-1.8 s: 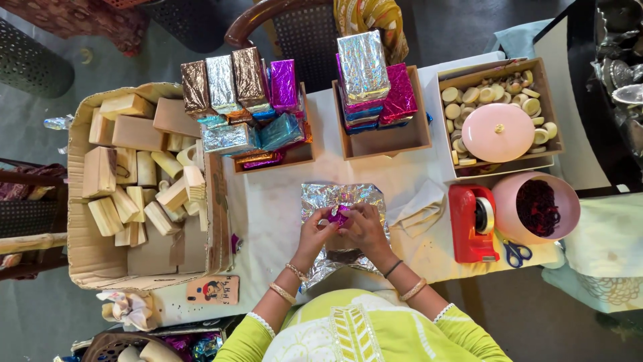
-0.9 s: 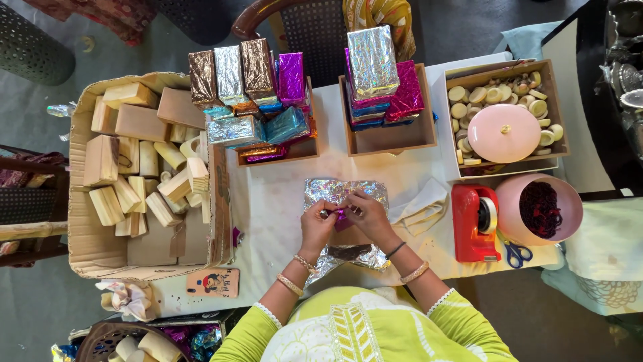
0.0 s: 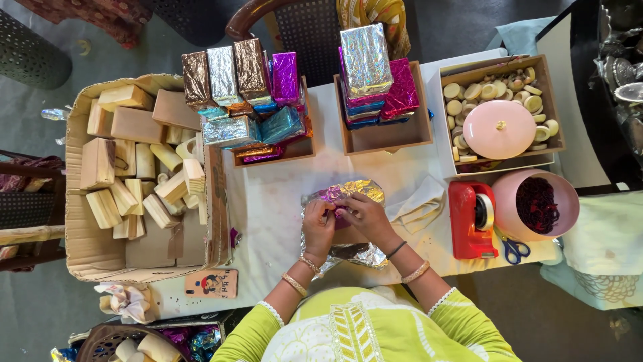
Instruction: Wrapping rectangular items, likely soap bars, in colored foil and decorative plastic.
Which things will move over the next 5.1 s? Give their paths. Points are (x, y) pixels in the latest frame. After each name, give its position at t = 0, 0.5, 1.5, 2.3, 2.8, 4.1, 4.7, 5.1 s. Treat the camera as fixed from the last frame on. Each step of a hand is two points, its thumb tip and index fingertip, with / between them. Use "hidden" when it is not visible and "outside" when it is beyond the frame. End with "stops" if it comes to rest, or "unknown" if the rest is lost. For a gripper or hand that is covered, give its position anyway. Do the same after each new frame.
magenta foil-wrapped block: (338, 213) (337, 211) (342, 208) (347, 217) (350, 216) stops
left hand: (332, 211)/(332, 210) (330, 213)/(331, 208) (333, 223)/(339, 211) (339, 229)/(344, 220) (341, 228)/(346, 219) (345, 229)/(352, 218) stops
right hand: (341, 211)/(337, 202) (339, 211)/(339, 204) (356, 222)/(345, 209) (507, 241)/(509, 239) (498, 237)/(503, 234) (358, 222)/(362, 222) (354, 220)/(362, 213) (358, 224)/(365, 218)

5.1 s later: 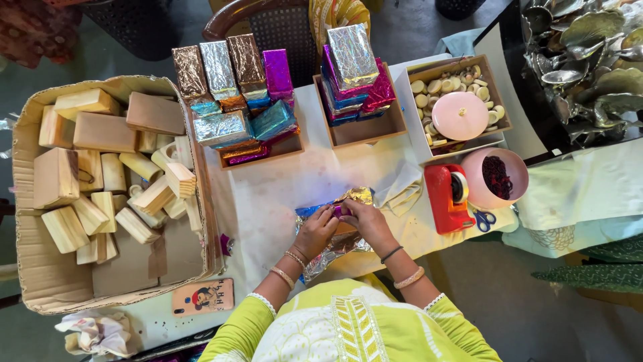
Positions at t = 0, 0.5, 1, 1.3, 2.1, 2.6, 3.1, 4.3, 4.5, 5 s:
magenta foil-wrapped block: (339, 212) (340, 210) (340, 215) (337, 180) (268, 78) stops
blue and silver foil sheet: (336, 231) (336, 231) (336, 231) (336, 231) (336, 231) (336, 231) (336, 231) (326, 217) (321, 213) (327, 224)
left hand: (333, 225)/(336, 217) (343, 223)/(338, 219) (338, 223)/(342, 205) (330, 200)/(333, 177) (272, 109)/(277, 92) (285, 136)/(287, 118) (334, 251)/(335, 241) (296, 198)/(303, 191) (284, 192)/(283, 181) (304, 271)/(291, 249)
right hand: (342, 219)/(348, 212) (347, 220)/(346, 209) (360, 217)/(357, 216) (373, 204)/(372, 206) (371, 204)/(372, 205) (371, 204)/(372, 205) (372, 205)/(374, 206) (349, 189)/(352, 169) (347, 186)/(350, 166) (359, 241)/(363, 225)

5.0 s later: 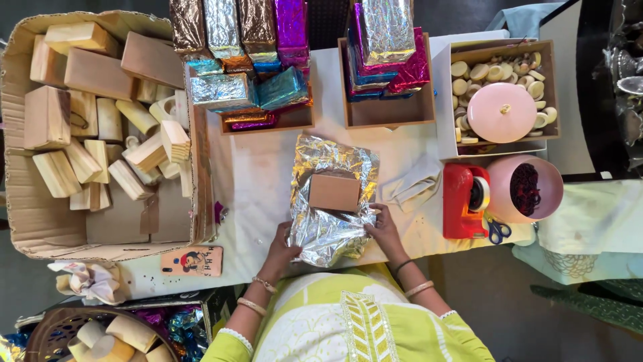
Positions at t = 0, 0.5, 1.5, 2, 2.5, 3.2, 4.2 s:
blue and silver foil sheet: (333, 201) (333, 208) (330, 186) (330, 189) (332, 194) (332, 205) (332, 201)
left hand: (301, 245)/(291, 220) (336, 218)/(335, 179) (323, 200)/(332, 167) (327, 207)/(321, 169) (329, 154)/(330, 151) (327, 213)/(336, 202) (327, 212)/(337, 198)
right hand: (364, 225)/(370, 208) (364, 175)/(381, 157) (360, 141)/(367, 132) (360, 211)/(359, 198) (349, 202)/(359, 182) (378, 203)/(374, 197) (376, 180)/(370, 168)

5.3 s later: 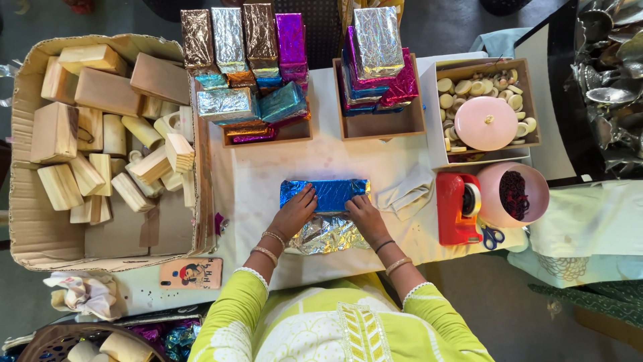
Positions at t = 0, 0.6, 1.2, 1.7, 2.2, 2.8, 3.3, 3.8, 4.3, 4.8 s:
blue and silver foil sheet: (325, 211) (325, 211) (329, 210) (328, 210) (328, 211) (326, 197) stops
left hand: (313, 215)/(316, 198) (314, 215)/(317, 200) (316, 213)/(318, 199) (315, 214)/(318, 199) (316, 212)/(317, 199) (315, 214)/(318, 198) (314, 223)/(313, 205) (292, 201)/(292, 205) (286, 194)/(285, 193) (325, 210)/(331, 194)
right hand: (347, 216)/(348, 207) (364, 205)/(365, 201) (367, 179)/(368, 184) (337, 247)/(329, 231) (348, 241)/(336, 228) (335, 197)/(339, 194) (335, 192)/(340, 192) (334, 191)/(340, 192) (334, 190)/(339, 189) (339, 192)/(342, 188)

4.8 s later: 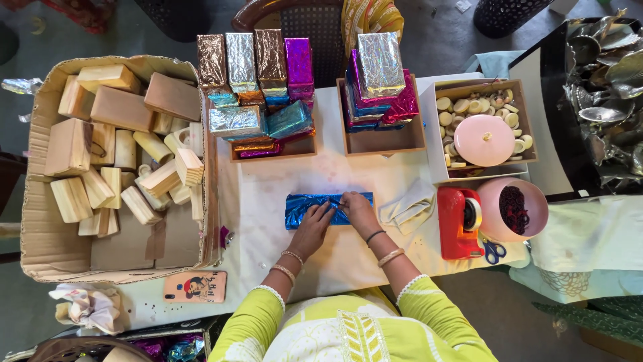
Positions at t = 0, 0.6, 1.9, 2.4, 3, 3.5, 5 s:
right hand: (341, 206)/(344, 202) (370, 207)/(370, 209) (364, 228)/(371, 217) (443, 226)/(446, 226) (467, 249)/(472, 246) (473, 249)/(476, 249) (387, 249)/(389, 244)

